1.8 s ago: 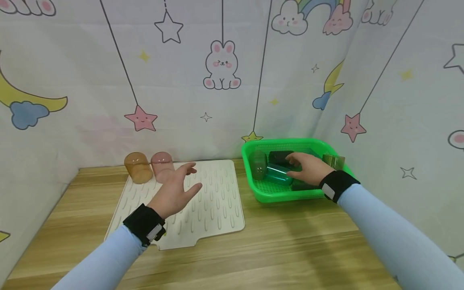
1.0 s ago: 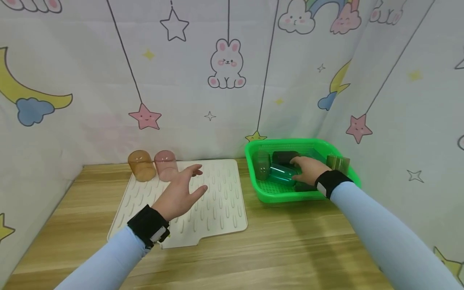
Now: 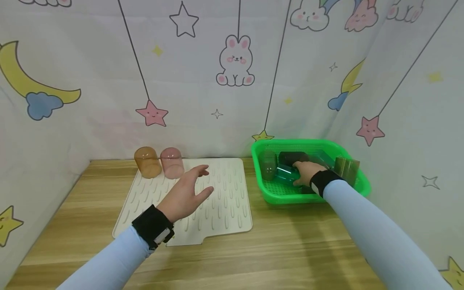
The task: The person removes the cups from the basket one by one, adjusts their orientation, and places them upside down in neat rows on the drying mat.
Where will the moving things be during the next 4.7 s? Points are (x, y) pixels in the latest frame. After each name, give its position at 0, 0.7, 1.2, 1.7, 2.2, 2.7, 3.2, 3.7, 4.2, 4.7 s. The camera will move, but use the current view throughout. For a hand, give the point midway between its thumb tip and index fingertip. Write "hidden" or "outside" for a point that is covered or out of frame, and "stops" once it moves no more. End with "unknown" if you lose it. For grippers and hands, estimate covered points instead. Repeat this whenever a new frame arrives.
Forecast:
teal translucent cup: (289, 174) (287, 174) (286, 174) (286, 172) (287, 171) (290, 172) (290, 169) (289, 166) (280, 170) (262, 181)
right hand: (288, 174) (288, 176) (287, 176) (287, 174) (288, 171) (290, 170) (290, 168) (288, 164) (277, 168) (262, 177)

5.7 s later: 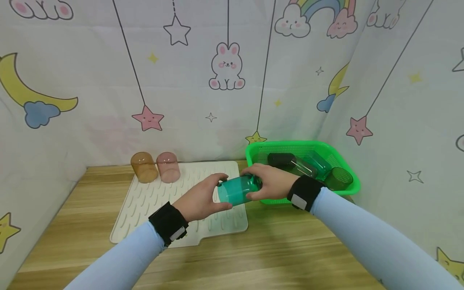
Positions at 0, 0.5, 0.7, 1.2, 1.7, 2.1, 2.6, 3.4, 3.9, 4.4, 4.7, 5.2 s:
teal translucent cup: (239, 189) (236, 192) (235, 194) (233, 194) (229, 187) (229, 185) (230, 186) (230, 190) (231, 190) (231, 189) (224, 184) (210, 172)
left hand: (226, 190) (225, 192) (226, 195) (225, 196) (221, 190) (222, 188) (223, 188) (226, 178) (228, 180) (228, 179) (221, 175) (205, 164)
right hand: (240, 186) (236, 187) (235, 188) (232, 186) (231, 179) (230, 182) (229, 183) (229, 186) (230, 187) (231, 186) stops

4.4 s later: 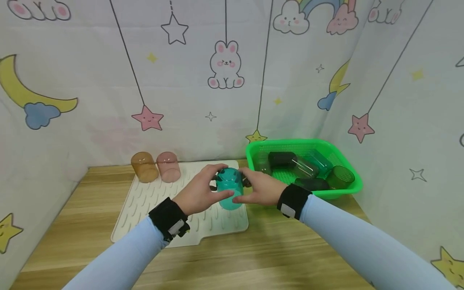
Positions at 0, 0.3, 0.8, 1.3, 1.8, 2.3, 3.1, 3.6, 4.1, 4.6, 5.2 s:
teal translucent cup: (230, 188) (223, 183) (209, 172) (198, 164) (195, 164) stops
left hand: (227, 179) (220, 174) (205, 163) (193, 155) (190, 155) (190, 157) (191, 158) (191, 158) (191, 158) (196, 161) (203, 172)
right hand: (230, 185) (232, 182) (234, 184) (234, 186) (233, 188) (233, 189) (234, 191) (234, 191) (233, 190) (238, 185) (262, 173)

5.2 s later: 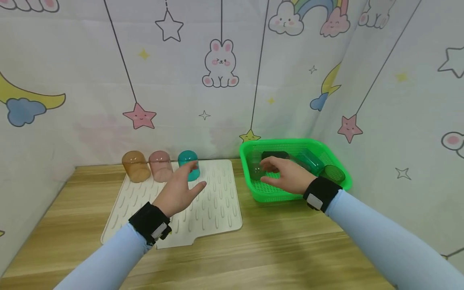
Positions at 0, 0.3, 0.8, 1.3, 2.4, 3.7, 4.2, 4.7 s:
light amber translucent cup: (331, 176) (331, 176) (331, 176) (331, 176) (326, 175) (318, 160) (287, 158) (260, 162)
right hand: (257, 173) (273, 166) (297, 163) (316, 166) (321, 179) (319, 160) (291, 158) (268, 162)

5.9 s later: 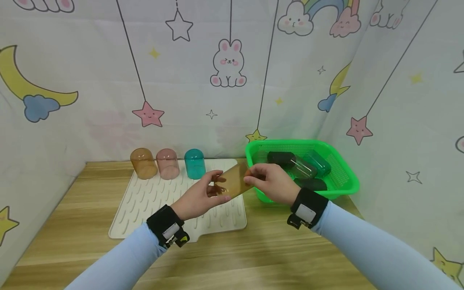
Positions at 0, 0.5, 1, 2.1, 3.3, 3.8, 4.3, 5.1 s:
light amber translucent cup: (233, 180) (231, 180) (230, 180) (227, 183) (232, 184) (230, 185) (230, 183) (227, 173)
left hand: (223, 183) (220, 181) (218, 180) (220, 178) (226, 173) (227, 175) (227, 174) (221, 163)
right hand: (241, 180) (241, 180) (240, 171) (228, 184) (231, 183) (230, 184) (231, 182) (236, 179)

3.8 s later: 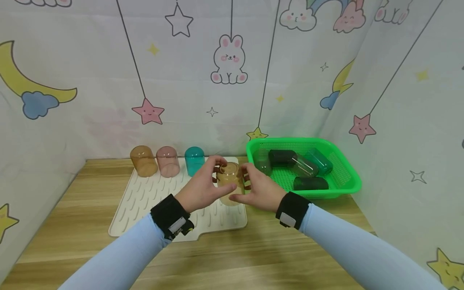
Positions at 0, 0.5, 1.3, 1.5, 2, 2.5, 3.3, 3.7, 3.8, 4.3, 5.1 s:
light amber translucent cup: (230, 184) (230, 182) (227, 171) (224, 166) (221, 159) stops
left hand: (227, 174) (228, 172) (222, 162) (219, 157) (215, 150) (217, 152) stops
right hand: (230, 183) (231, 181) (237, 178) (238, 180) (241, 182) (243, 183) stops

